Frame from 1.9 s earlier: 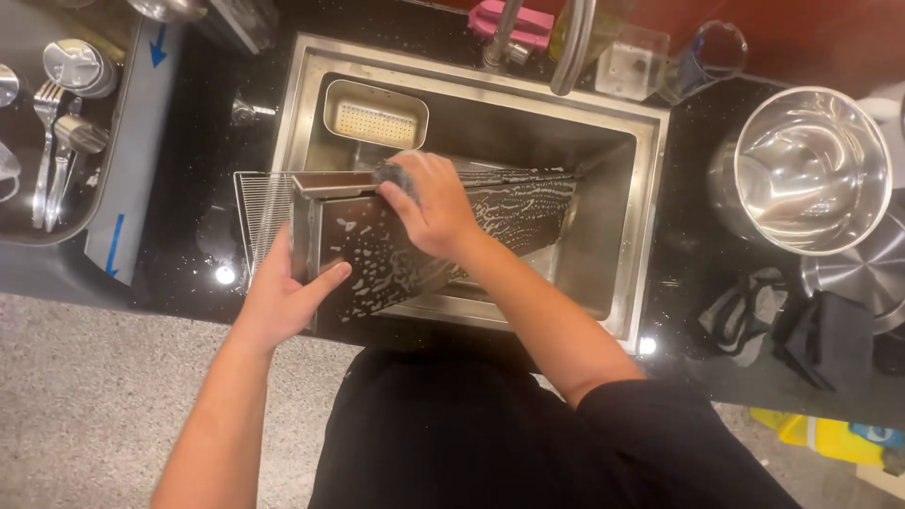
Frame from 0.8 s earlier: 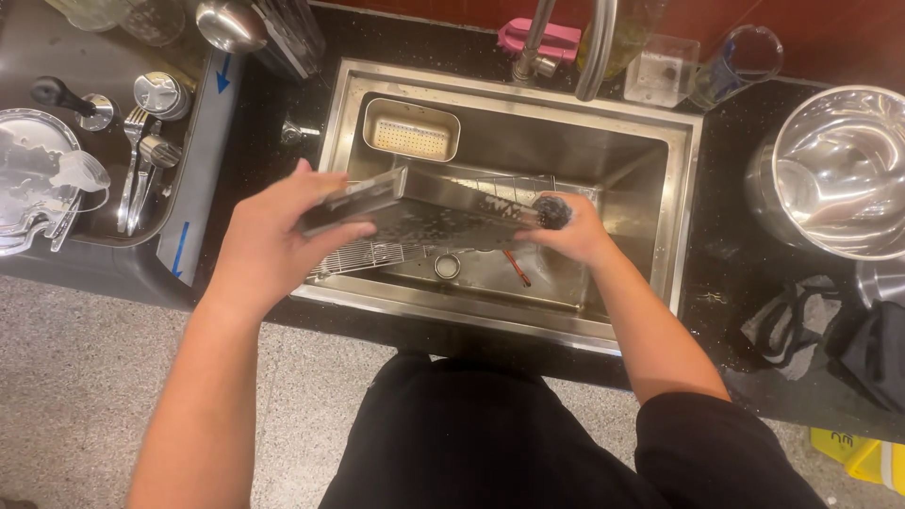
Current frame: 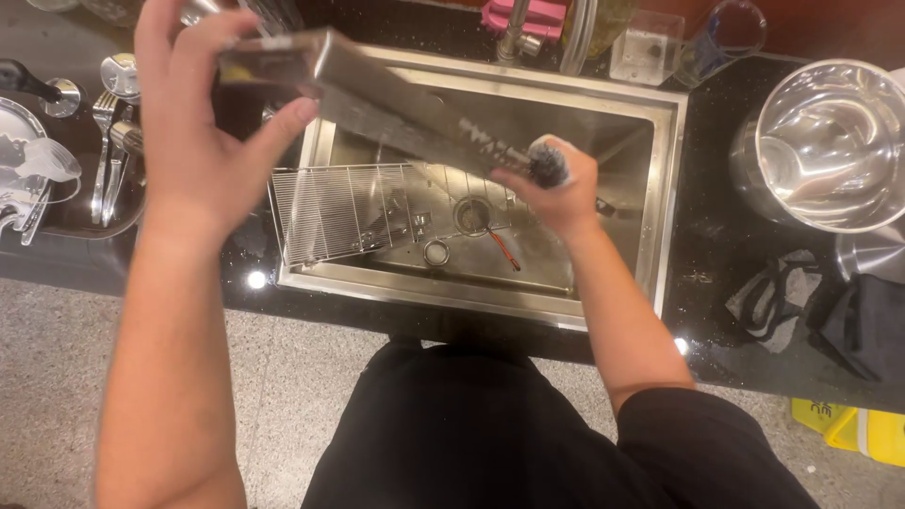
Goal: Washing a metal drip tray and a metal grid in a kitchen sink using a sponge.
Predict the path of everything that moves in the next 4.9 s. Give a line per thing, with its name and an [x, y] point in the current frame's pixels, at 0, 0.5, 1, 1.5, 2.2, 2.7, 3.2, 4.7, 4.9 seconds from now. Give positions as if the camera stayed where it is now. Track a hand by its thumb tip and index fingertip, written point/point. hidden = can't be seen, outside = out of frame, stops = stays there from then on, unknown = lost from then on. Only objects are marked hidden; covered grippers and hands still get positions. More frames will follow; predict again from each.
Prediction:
long metal drip tray: [410, 120] [423, 185] [438, 204] [430, 218] [417, 222] [423, 216] [427, 209] [420, 228] [415, 227]
dark scouring sponge: [547, 165] [497, 234] [491, 256] [432, 183] [534, 223] [425, 177] [358, 252] [553, 236] [551, 222]
left hand: [318, 117]/[251, 54] [330, 203]/[336, 164] [355, 234]/[363, 185] [311, 184]/[360, 183] [295, 200]/[337, 201] [315, 199]/[363, 202] [303, 189]/[362, 197] [328, 242]/[321, 233] [325, 247]/[322, 236]
right hand: [497, 175]/[530, 166] [480, 235]/[487, 225] [469, 281]/[484, 252] [434, 202]/[433, 168] [531, 231]/[538, 221] [419, 184]/[425, 166] [390, 270]/[362, 251] [551, 247]/[555, 243] [554, 233]/[560, 228]

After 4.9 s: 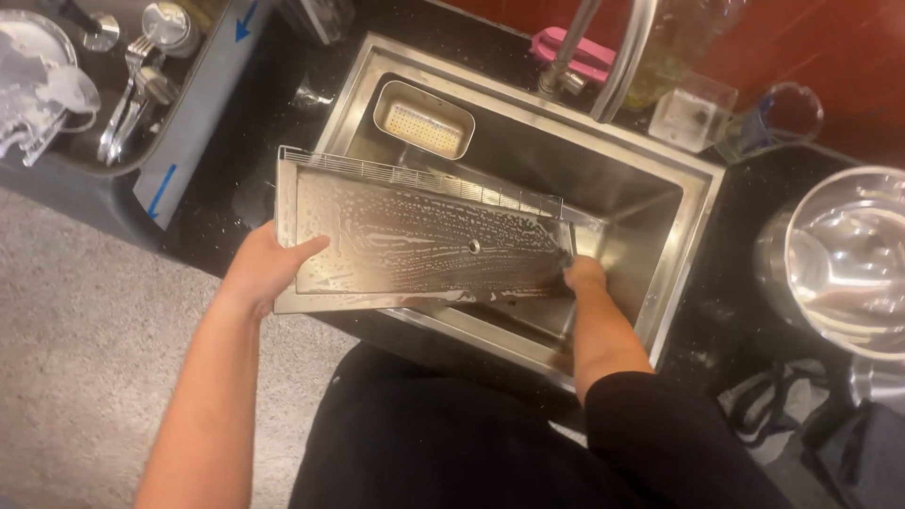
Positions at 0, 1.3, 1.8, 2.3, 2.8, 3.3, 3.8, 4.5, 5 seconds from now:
long metal drip tray: [421, 240] [436, 262] [462, 261] [467, 252] [462, 238] [472, 239] [443, 227] [458, 217] [454, 212]
dark scouring sponge: [564, 260] [432, 178] [589, 233] [581, 221] [490, 188] [393, 160] [506, 275] [667, 171] [710, 135]
metal faucet lever: [571, 83] [571, 83] [571, 83] [571, 83] [571, 83] [571, 83] [571, 83] [571, 83] [573, 109]
left hand: [326, 241]/[327, 227] [361, 249]/[367, 219] [361, 254]/[364, 230] [380, 231]/[374, 239] [384, 189]/[385, 206] [367, 158]/[385, 190] [335, 169]/[350, 189] [370, 216]/[378, 170] [354, 237]/[382, 178]
right hand: [564, 273]/[572, 269] [440, 185]/[426, 176] [600, 227]/[592, 225] [581, 226]/[589, 215] [484, 204]/[501, 182] [384, 180]/[386, 152] [506, 283]/[502, 270] [661, 170]/[680, 151] [598, 118]/[614, 85]

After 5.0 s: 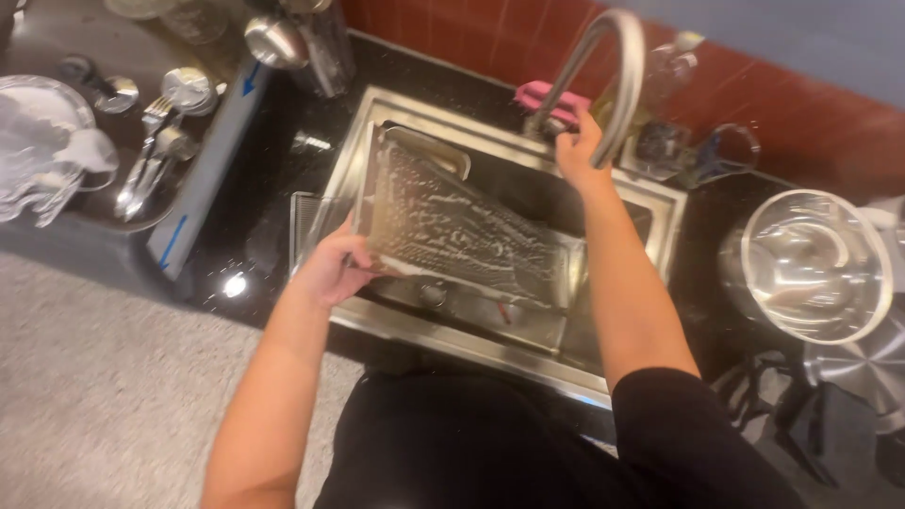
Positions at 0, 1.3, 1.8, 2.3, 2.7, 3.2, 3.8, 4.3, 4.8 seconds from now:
long metal drip tray: [455, 226] [454, 209] [481, 201] [483, 206] [512, 193] [500, 191] [481, 199] [441, 215] [449, 220]
left hand: [363, 258]/[380, 198] [398, 230]/[391, 213] [377, 240]/[361, 220] [354, 275]/[355, 238] [422, 230]/[418, 190] [431, 187]/[429, 172] [432, 198]/[439, 188] [371, 224]/[375, 207] [366, 230]/[372, 214]
right hand: [566, 135]/[577, 107] [543, 262]/[533, 265] [579, 246]/[557, 247] [584, 240]/[561, 239] [585, 244]/[568, 245] [573, 237]/[574, 243] [479, 193]/[496, 168] [516, 256]/[534, 257] [417, 249]/[430, 198]

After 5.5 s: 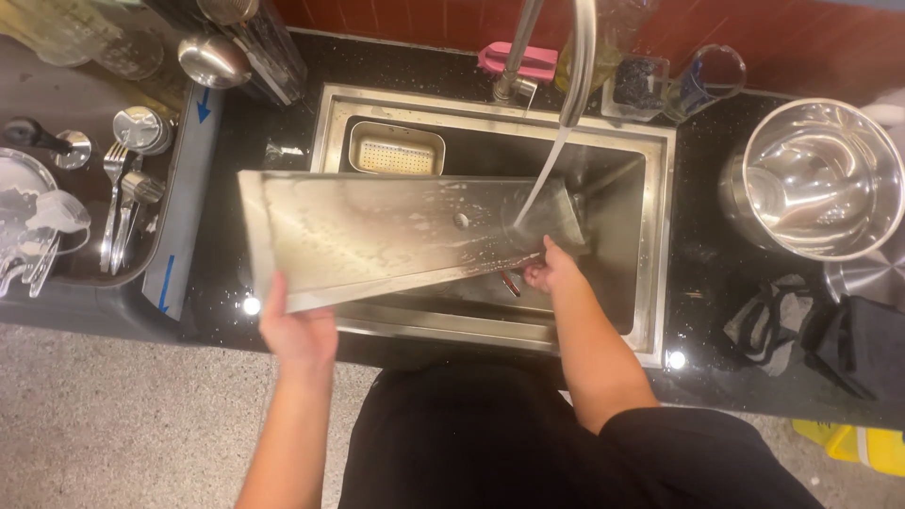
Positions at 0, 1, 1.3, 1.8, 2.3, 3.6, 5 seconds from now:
long metal drip tray: [410, 233] [380, 226] [368, 231] [433, 197] [456, 187] [450, 174] [441, 193]
left hand: [279, 275]/[292, 250] [178, 288]/[205, 253] [181, 287]/[207, 254] [352, 240]/[361, 225] [385, 214]/[389, 201] [416, 207]/[411, 191] [396, 223]/[395, 219]
right hand: [543, 236]/[533, 251] [558, 240]/[553, 244] [538, 244]/[530, 246] [536, 238]/[531, 245] [557, 228]/[567, 235] [428, 181]/[437, 133] [529, 232]/[545, 232]

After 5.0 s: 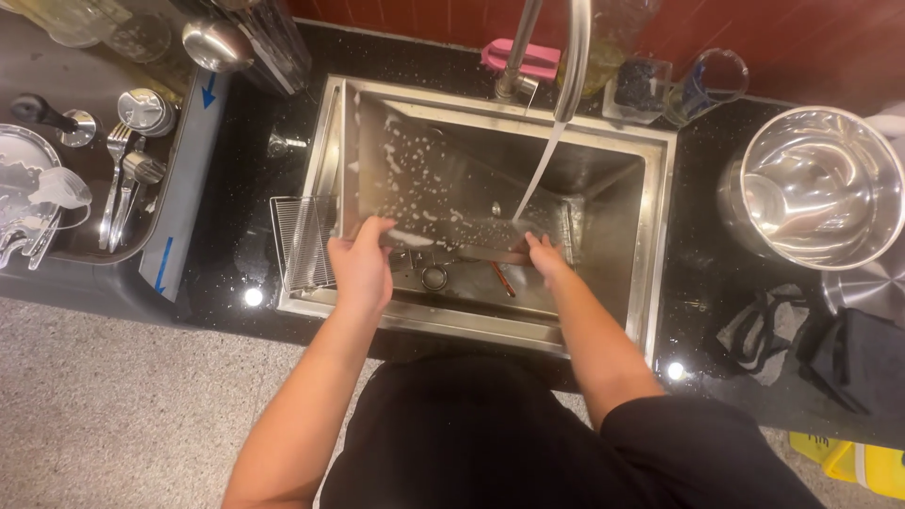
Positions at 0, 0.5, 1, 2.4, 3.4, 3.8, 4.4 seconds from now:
long metal drip tray: [438, 191] [422, 224] [395, 229] [371, 227] [291, 323] [331, 241] [561, 240]
left hand: [386, 219]/[387, 215] [310, 264]/[304, 244] [221, 273]/[235, 241] [192, 269]/[208, 238] [38, 417]/outside [86, 295]/[90, 224] [343, 244]/[357, 237]
right hand: [528, 234]/[545, 235] [548, 241]/[541, 249] [553, 246]/[547, 245] [537, 252]/[534, 249] [450, 266]/[450, 262] [563, 259]/[531, 236] [746, 326]/[724, 297]

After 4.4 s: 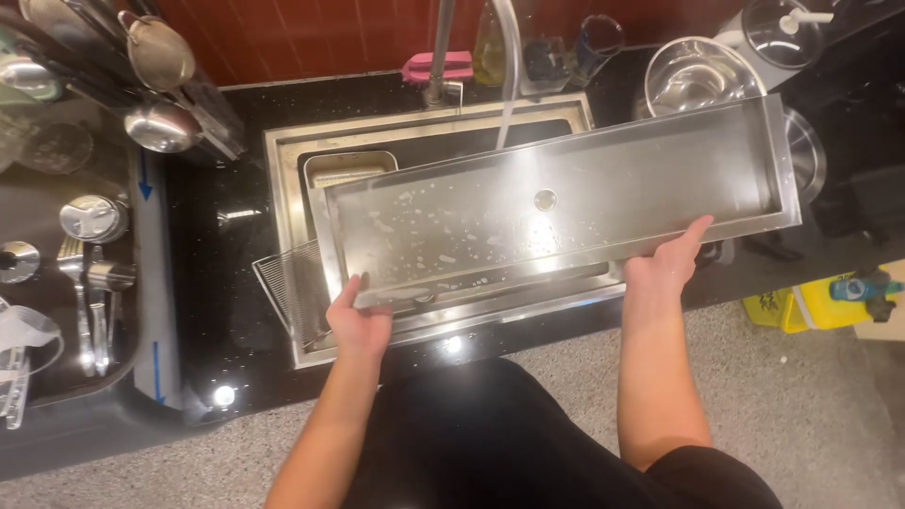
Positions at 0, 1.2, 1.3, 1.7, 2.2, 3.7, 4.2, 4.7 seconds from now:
long metal drip tray: [552, 205] [717, 169] [714, 172] [706, 165] [656, 164] [554, 144] [645, 168] [674, 187]
left hand: [353, 278]/[361, 269] [483, 199]/[486, 223] [477, 196]/[486, 214] [468, 154]/[472, 178] [436, 139]/[437, 163] [332, 128]/[335, 156] [424, 138]/[427, 157] [444, 149]/[446, 155]
right hand: [713, 220]/[684, 209] outside outside outside [846, 218]/[791, 167] [688, 162]/[642, 159] [817, 207]/[766, 171] [875, 238]/[813, 170]

